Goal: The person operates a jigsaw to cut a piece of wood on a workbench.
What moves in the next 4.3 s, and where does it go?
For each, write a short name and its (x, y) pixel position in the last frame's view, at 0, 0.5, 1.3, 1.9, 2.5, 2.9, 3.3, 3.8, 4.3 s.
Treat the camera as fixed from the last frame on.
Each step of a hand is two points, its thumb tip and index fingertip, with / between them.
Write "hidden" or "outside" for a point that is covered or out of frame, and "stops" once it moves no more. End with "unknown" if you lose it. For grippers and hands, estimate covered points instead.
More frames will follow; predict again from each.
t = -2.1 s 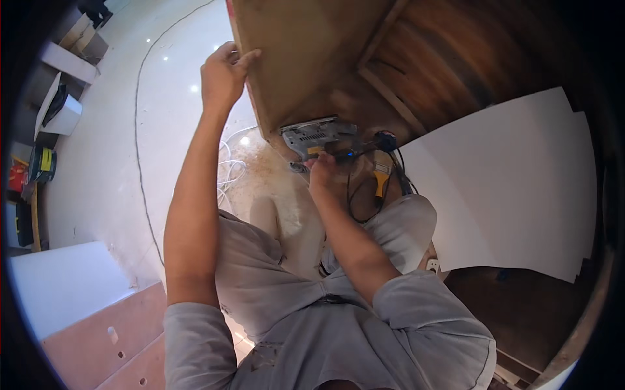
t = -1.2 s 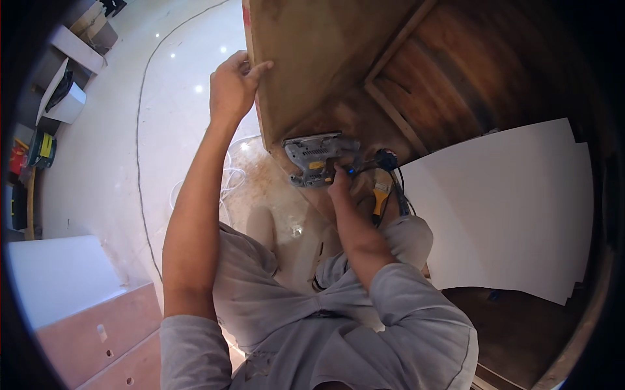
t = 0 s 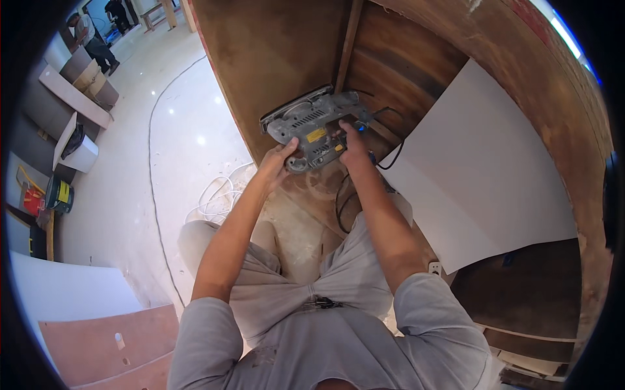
left hand: (294, 138)/(303, 146) (300, 126)/(306, 132) (293, 125)/(297, 126) stops
right hand: (340, 121)/(342, 123) (345, 121)/(348, 124) (343, 137)/(341, 133) (348, 130)/(346, 128) (346, 143)/(348, 126) (344, 145)/(350, 125) (346, 143)/(350, 126) (349, 139)/(348, 127) (345, 143)/(350, 128)

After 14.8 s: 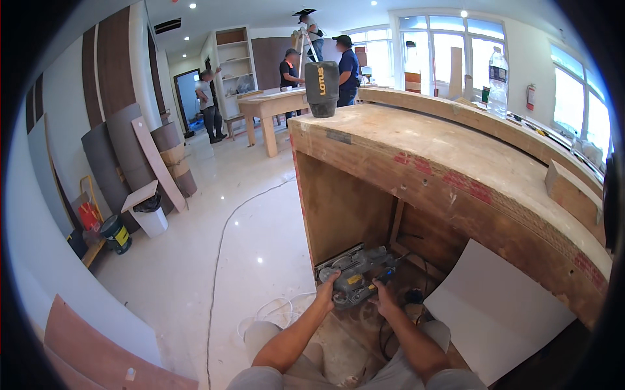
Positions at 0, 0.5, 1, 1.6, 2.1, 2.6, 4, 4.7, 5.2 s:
gray corded belt sander: (355, 274) (357, 273) (356, 272) (355, 273) (356, 273) (355, 272) (362, 274) (375, 274) (370, 277)
left hand: (339, 272)/(340, 273) (340, 270)/(342, 273) (339, 271)/(340, 275) (338, 271)/(339, 273) (339, 271)/(340, 274) (339, 271)/(339, 273) (347, 272)/(348, 277) (361, 272)/(359, 275) (357, 273)/(354, 276)
right hand: (374, 280)/(379, 278) (376, 279)/(381, 277) (376, 279)/(380, 277) (375, 279)/(379, 276) (376, 280)/(381, 276) (375, 279)/(380, 276) (384, 279)/(385, 278) (394, 273)/(389, 277) (387, 280)/(384, 283)

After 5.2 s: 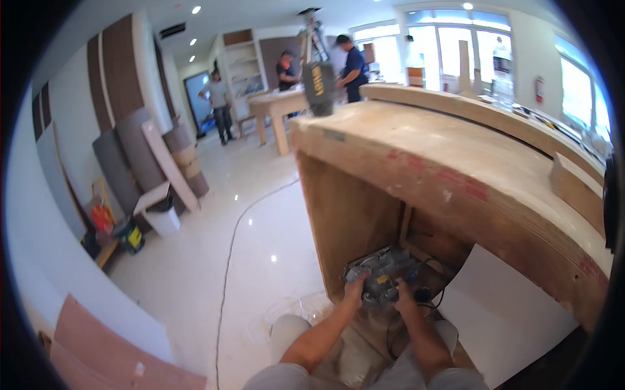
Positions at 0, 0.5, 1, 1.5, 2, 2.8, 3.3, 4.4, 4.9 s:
left hand: (370, 271)/(367, 274) (372, 267)/(370, 269) (369, 271)/(367, 275) (367, 270)/(366, 273) (366, 266)/(367, 270) (363, 267)/(364, 272) (361, 271)/(363, 275) (356, 266)/(359, 268) (358, 266)/(359, 268)
right hand: (400, 278)/(397, 281) (393, 296)/(400, 273) (399, 278)/(398, 282) (399, 277)/(399, 280) (400, 275)/(396, 275) (396, 276)/(396, 276) (395, 279)/(395, 279) (389, 274)/(389, 279) (393, 273)/(390, 283)

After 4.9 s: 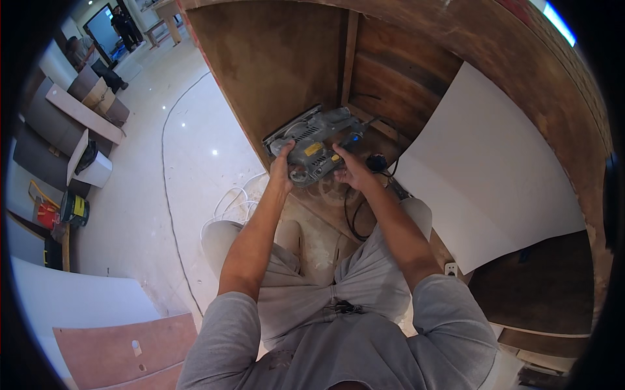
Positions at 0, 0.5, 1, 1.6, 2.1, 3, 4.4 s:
right hand: (334, 143)/(333, 155) (333, 144)/(332, 153) (330, 144)/(330, 157) (326, 150)/(331, 150) (328, 151)/(327, 148) (324, 157)/(321, 154) (337, 146)/(325, 147)

